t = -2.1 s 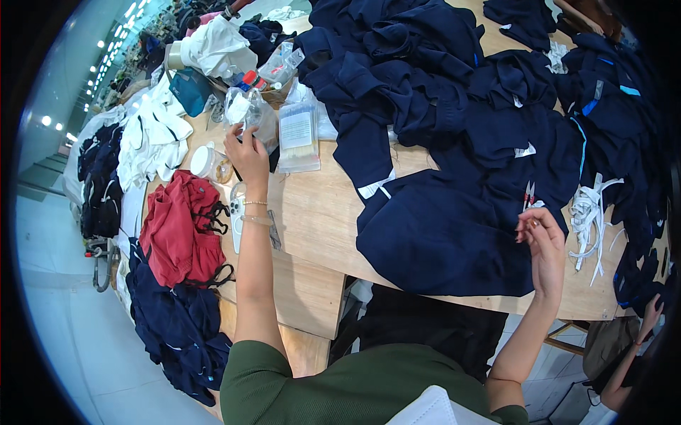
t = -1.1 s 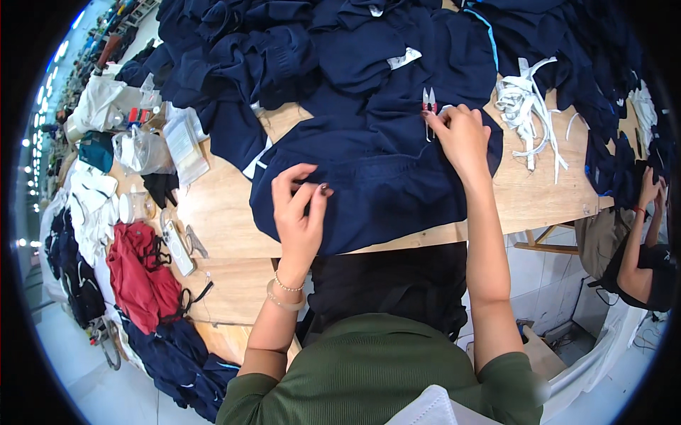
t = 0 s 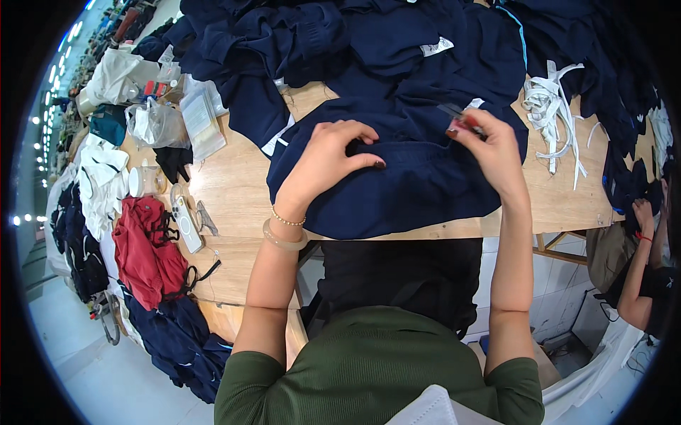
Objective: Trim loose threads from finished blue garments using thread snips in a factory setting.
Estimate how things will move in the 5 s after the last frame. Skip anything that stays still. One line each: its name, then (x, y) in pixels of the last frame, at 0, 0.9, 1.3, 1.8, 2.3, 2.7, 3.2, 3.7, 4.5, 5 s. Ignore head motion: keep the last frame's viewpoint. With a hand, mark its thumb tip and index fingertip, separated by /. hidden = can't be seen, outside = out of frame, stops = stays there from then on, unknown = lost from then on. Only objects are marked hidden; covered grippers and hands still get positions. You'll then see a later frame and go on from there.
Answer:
red-handled thread snips: (462, 120) (480, 180) (449, 118) (458, 118) (458, 115) (457, 115) (457, 115) hidden hidden (459, 115)
left hand: (375, 154)/(371, 140) (342, 186)/(366, 162) (365, 151)/(374, 138) (400, 176)/(409, 157) (406, 176)/(410, 167) (342, 114)/(350, 114) (392, 167)/(388, 156) (395, 164)/(390, 156) (370, 125)/(364, 119) (380, 137)/(377, 136)
right hand: (457, 130)/(457, 123) (475, 185)/(468, 170) (436, 128)/(429, 126) (451, 116)/(442, 116) (449, 112)/(440, 112) unknown

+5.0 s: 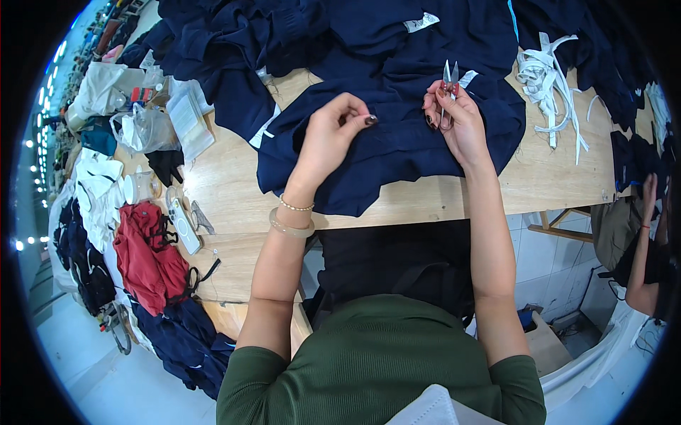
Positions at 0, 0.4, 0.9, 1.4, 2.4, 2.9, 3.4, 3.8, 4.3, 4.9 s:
red-handled thread snips: (449, 89) (448, 90) (450, 88) (426, 139) (424, 108) (439, 108) (422, 125) (396, 101) hidden hidden
left hand: (368, 119)/(365, 119) (356, 128)/(352, 128) (374, 125)/(377, 126) (369, 115)/(373, 114) (385, 139)/(380, 126) (373, 123)/(375, 121) (374, 125)/(378, 123) (381, 128)/(383, 126) (368, 118)/(373, 117) (370, 123)/(373, 121)
right hand: (440, 89)/(430, 89) (440, 90)/(431, 90) (441, 89)/(431, 88) (397, 143)/(403, 130) (401, 116)/(402, 117) (415, 114)/(415, 109) (411, 129)/(411, 122) (388, 109)/(391, 106) (650, 254)/(628, 279) (649, 264)/(642, 278)

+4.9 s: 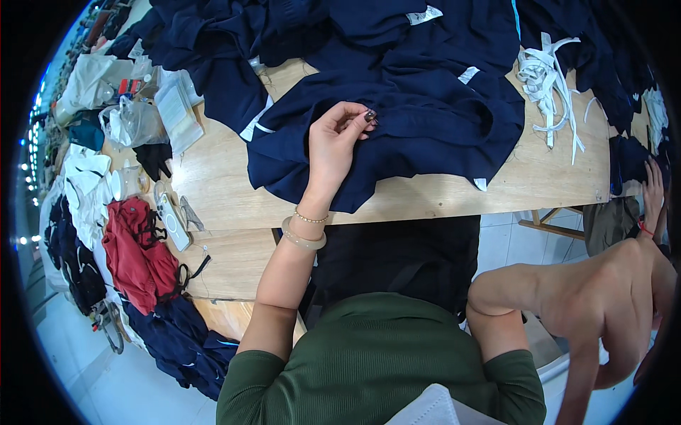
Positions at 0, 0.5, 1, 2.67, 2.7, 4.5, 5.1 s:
red-handled thread snips: hidden (576, 140) (403, 144) (410, 117) stops
right hand: (649, 274)/(642, 287) (554, 150)/(563, 133) (402, 135)/(396, 126) (412, 123)/(414, 111) (413, 123)/(414, 110) (412, 126)/(416, 117) (408, 127)/(414, 119)

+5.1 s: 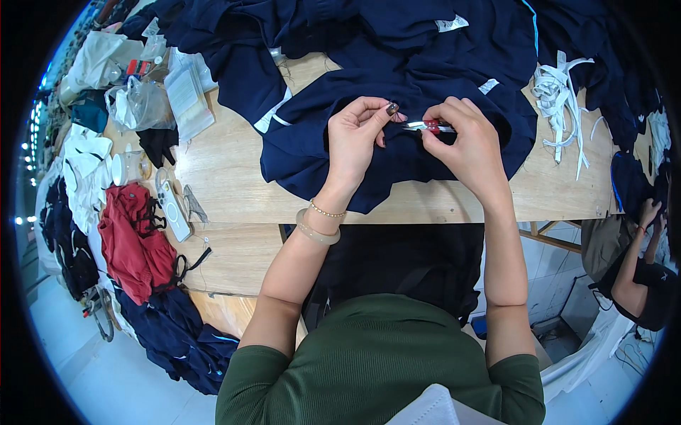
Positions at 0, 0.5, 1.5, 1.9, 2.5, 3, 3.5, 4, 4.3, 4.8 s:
red-handled thread snips: (430, 126) (457, 112) (472, 106) (453, 133) (463, 143) (474, 117) (433, 104) (445, 92) (470, 79) (443, 109)
left hand: (390, 107)/(394, 107) (399, 140)/(403, 137) (393, 154)/(398, 177) (402, 126)/(399, 107) (392, 121)/(398, 112) (392, 113)/(396, 108) (392, 115)/(397, 107) (405, 123)/(402, 113) (392, 107)/(394, 105) (393, 96)/(394, 93)
right hand: (429, 133)/(435, 125) (456, 119)/(460, 109) (466, 111)/(465, 102) (445, 135)/(447, 125) (444, 135)/(442, 115) (449, 106)/(446, 111) (410, 116)/(412, 126) (417, 100)/(419, 119) (467, 81)/(464, 91) (443, 117)/(457, 111)

